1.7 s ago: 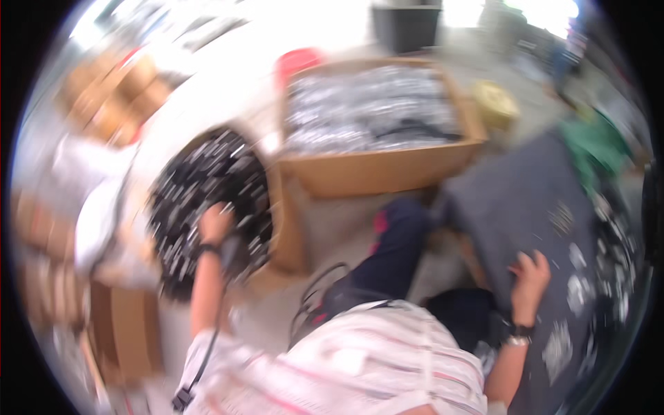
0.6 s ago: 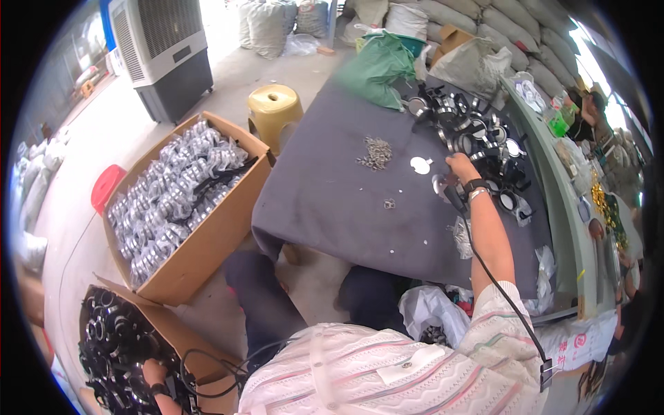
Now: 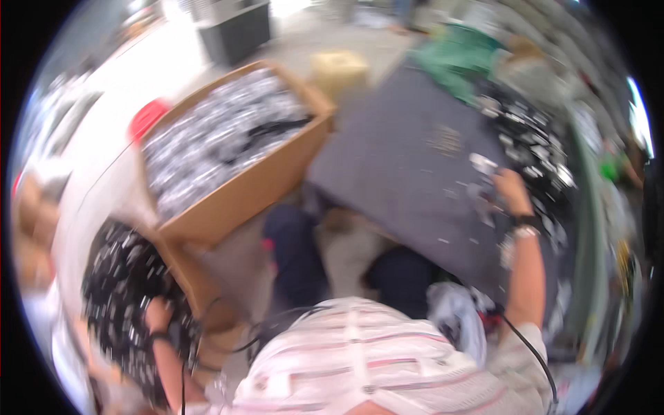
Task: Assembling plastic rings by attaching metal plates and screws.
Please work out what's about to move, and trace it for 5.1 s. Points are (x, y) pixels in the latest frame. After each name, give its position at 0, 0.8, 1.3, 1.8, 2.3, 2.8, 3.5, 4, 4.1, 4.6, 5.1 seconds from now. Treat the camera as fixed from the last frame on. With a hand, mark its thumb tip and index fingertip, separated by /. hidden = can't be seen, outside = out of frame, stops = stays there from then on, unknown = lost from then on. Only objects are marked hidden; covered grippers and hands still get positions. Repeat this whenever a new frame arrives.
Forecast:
black plastic ring with metal band and handle: hidden (175, 296) (164, 274) (289, 200) (418, 220) (430, 182) (429, 181) (429, 179) (429, 178) (430, 177) (434, 182)
round metal plate with tab: hidden hidden hidden hidden hidden hidden hidden hidden hidden (504, 198) (476, 221)
left hand: (167, 308)/(162, 307) (177, 299)/(170, 284) (153, 272)/(149, 275) (246, 187)/(245, 195) (387, 220)/(406, 188) (422, 205)/(423, 169) (424, 197)/(423, 171) (425, 197)/(425, 170) (425, 199)/(424, 171) (425, 197)/(424, 172) (432, 200)/(430, 173)
right hand: (493, 178)/(496, 183) (461, 134)/(460, 133) (449, 164)/(447, 159) (366, 221)/(370, 188) (430, 212)/(420, 209) (472, 206)/(473, 198) (492, 199)/(497, 197) (496, 187)/(495, 183) (492, 187)/(492, 183) (502, 205)/(504, 203) (480, 233)/(484, 229)

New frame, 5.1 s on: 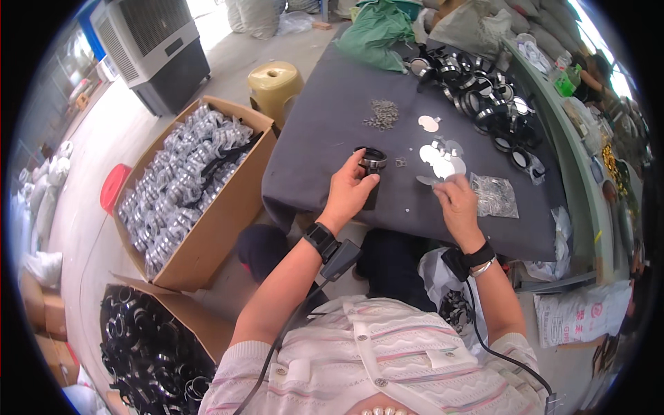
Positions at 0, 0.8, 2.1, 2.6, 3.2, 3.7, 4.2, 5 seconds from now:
round metal plate with tab: (426, 181) (360, 151) (369, 154) (361, 153) (366, 158) (365, 151) (370, 153) (362, 155)
left hand: (374, 178)/(365, 154) (372, 181)/(363, 152) (375, 179)/(361, 147) (374, 178)/(365, 151) (382, 179)/(373, 150) (381, 175)/(375, 155) (381, 179)/(378, 158) (370, 177)/(370, 163)
right hand: (436, 191)/(438, 185) (375, 169)/(376, 164) (382, 161)/(382, 158) (379, 160)/(379, 158) (386, 163)/(386, 161) (382, 163)/(382, 162) (382, 167)/(381, 164) (375, 169)/(378, 166)

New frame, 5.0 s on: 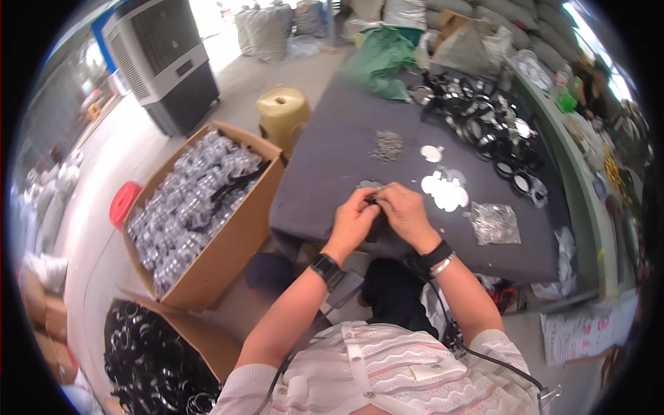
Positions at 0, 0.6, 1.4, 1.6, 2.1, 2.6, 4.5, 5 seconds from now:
black plastic ring with metal band and handle: (370, 196) (364, 194) (368, 191) (369, 190) (372, 191) (376, 192) (384, 192) (376, 197)
round metal plate with tab: (368, 187) (366, 185) (369, 186) (371, 185) (372, 186) (376, 187) (383, 187) (375, 191)
left hand: (376, 208)/(377, 193) (359, 200)/(364, 194) (364, 199)/(364, 188) (363, 198)/(363, 186) (376, 199)/(377, 186) (376, 198)/(378, 186) (370, 199)/(373, 189) (371, 206)/(372, 198)
right hand: (381, 201)/(383, 198) (382, 209)/(372, 200) (287, 207)/(252, 172) (287, 211)/(256, 174) (267, 207)/(238, 160) (252, 201)/(228, 148) unknown

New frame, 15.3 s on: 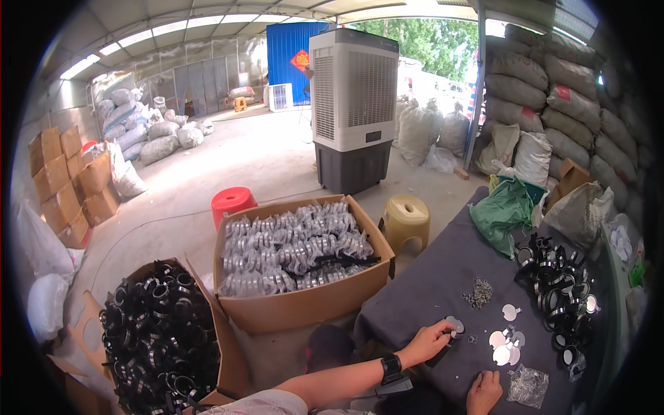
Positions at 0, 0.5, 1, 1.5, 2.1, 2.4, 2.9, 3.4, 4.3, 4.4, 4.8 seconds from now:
right hand: (482, 375)/(484, 375) (482, 376)/(483, 377) (482, 374)/(483, 376) (482, 375)/(483, 378) (483, 374)/(484, 376) (482, 373)/(483, 373) (514, 225)/(513, 196) (474, 308)/(473, 291) (493, 380)/(496, 373) stops

